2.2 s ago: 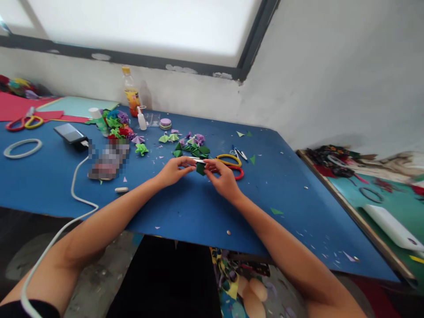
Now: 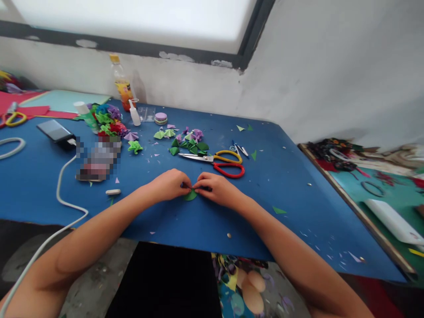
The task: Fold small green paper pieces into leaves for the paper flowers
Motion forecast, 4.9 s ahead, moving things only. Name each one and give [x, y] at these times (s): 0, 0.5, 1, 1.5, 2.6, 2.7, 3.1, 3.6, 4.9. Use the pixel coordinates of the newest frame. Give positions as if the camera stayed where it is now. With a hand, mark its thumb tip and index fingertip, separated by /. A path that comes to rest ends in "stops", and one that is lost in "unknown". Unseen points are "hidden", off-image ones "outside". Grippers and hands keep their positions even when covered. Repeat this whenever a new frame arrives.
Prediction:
small dark green paper piece: [191, 194] [191, 195] [190, 195] [191, 195] [196, 176] [197, 176] [198, 176] [199, 177] [201, 178]
left hand: [187, 189]/[191, 190] [187, 190]/[189, 193] [183, 193]/[187, 192] [186, 190]/[188, 191] [195, 174]/[196, 176] [196, 175]/[197, 175] [197, 175]/[198, 176] [198, 177]/[199, 179] [198, 173]/[201, 173]
right hand: [197, 190]/[192, 189] [196, 190]/[195, 191] [203, 190]/[197, 192] [197, 190]/[195, 189] [198, 175]/[195, 172] [199, 175]/[196, 171] [201, 175]/[195, 173] [202, 177]/[198, 176] [203, 173]/[202, 173]

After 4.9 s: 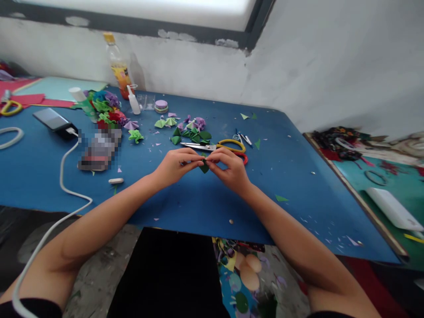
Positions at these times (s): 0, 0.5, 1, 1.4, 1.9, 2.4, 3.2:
small dark green paper piece: [205, 166] [203, 167] [201, 167] [198, 169] [197, 167] [196, 178] [195, 178]
left hand: [202, 161]/[205, 161] [204, 161]/[203, 163] [204, 165]/[200, 168] [204, 174]/[195, 169] [196, 162]/[195, 156] [195, 179]/[197, 174] [193, 175]/[195, 175]
right hand: [208, 161]/[206, 162] [206, 162]/[202, 163] [201, 165]/[200, 164] [198, 168]/[196, 168] [201, 163]/[202, 164] [200, 174]/[196, 173] [199, 173]/[196, 174]

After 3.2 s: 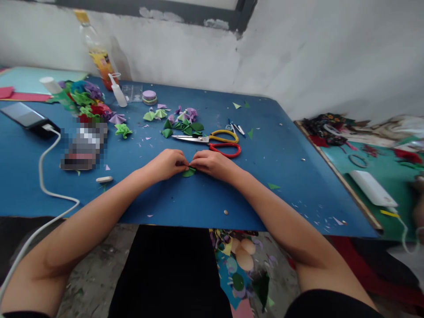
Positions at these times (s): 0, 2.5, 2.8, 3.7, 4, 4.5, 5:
small dark green paper piece: [189, 171] [194, 149] [196, 154] [194, 158] [194, 156] [200, 154] [195, 162]
small clear tape roll: [229, 127] [229, 127] [229, 127] [229, 127] [229, 127] [230, 119] [231, 110]
left hand: [187, 168]/[189, 168] [191, 150]/[186, 149] [192, 153]/[189, 152] [194, 155]/[190, 156] [192, 148]/[190, 151] [187, 148]/[186, 151] [193, 154]/[194, 151]
right hand: [193, 166]/[189, 167] [195, 286]/[169, 308] [201, 141]/[196, 140] [195, 157]/[191, 153] [191, 155]/[191, 156] [227, 122]/[226, 116] [222, 114]/[233, 94]

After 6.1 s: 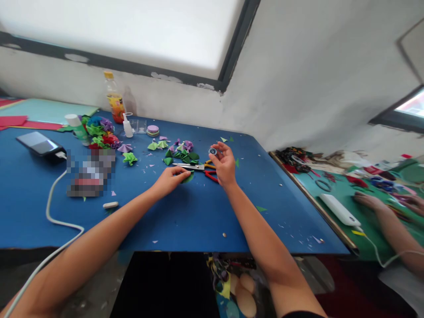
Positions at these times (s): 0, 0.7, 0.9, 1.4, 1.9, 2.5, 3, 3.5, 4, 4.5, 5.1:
small clear tape roll: [213, 152] [203, 157] stops
green and white glue stick: [80, 132] [78, 128] [73, 125] [178, 182] [165, 169] [173, 158] [187, 174] [185, 176] [183, 157] [216, 137] [208, 146]
white glue stick cap: [73, 120] [74, 119] [66, 115] [189, 177] [214, 157] [216, 158] [214, 156] [212, 156] [212, 155] [208, 154] [208, 154]
left hand: [190, 172]/[189, 177] [86, 127]/[63, 127] [85, 121]/[74, 121] [176, 185]/[175, 185] [167, 177]/[165, 169] [173, 163]/[170, 155] [180, 179]/[183, 169] [177, 180]/[180, 171] [177, 161]/[179, 160] [185, 181]/[187, 172] [182, 180]/[184, 176]
right hand: [210, 154]/[216, 141] [209, 155]/[207, 149] [211, 153]/[207, 150] [179, 171]/[181, 181] [217, 151]/[217, 155] [213, 159]/[218, 153] [214, 158]/[216, 149] [214, 160]/[216, 150] [206, 159]/[207, 150] [211, 143]/[214, 139] [213, 145]/[214, 144]

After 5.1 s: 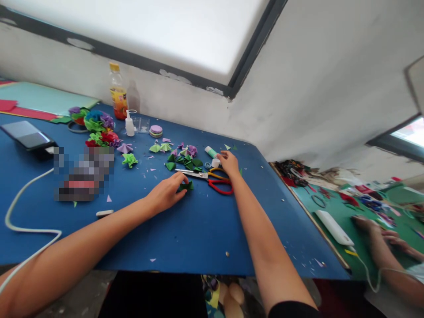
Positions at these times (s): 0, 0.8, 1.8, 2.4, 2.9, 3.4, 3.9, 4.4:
right hand: [218, 153]/[219, 151] [189, 186]/[193, 175] [188, 186]/[193, 182] [190, 185]/[190, 184] [188, 184]/[191, 183] [190, 184]/[189, 183] stops

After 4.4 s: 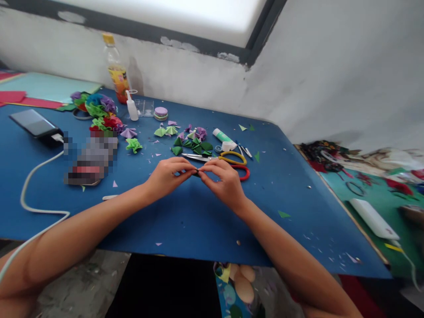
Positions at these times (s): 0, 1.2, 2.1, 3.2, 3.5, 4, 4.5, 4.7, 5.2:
left hand: [196, 171]/[197, 171] [197, 175]/[200, 175] [197, 173]/[200, 173] [197, 175]/[198, 175] [198, 178]/[196, 178] [200, 183]/[190, 181] [199, 175]/[198, 174] [194, 173]/[200, 172] [197, 173]/[202, 172]

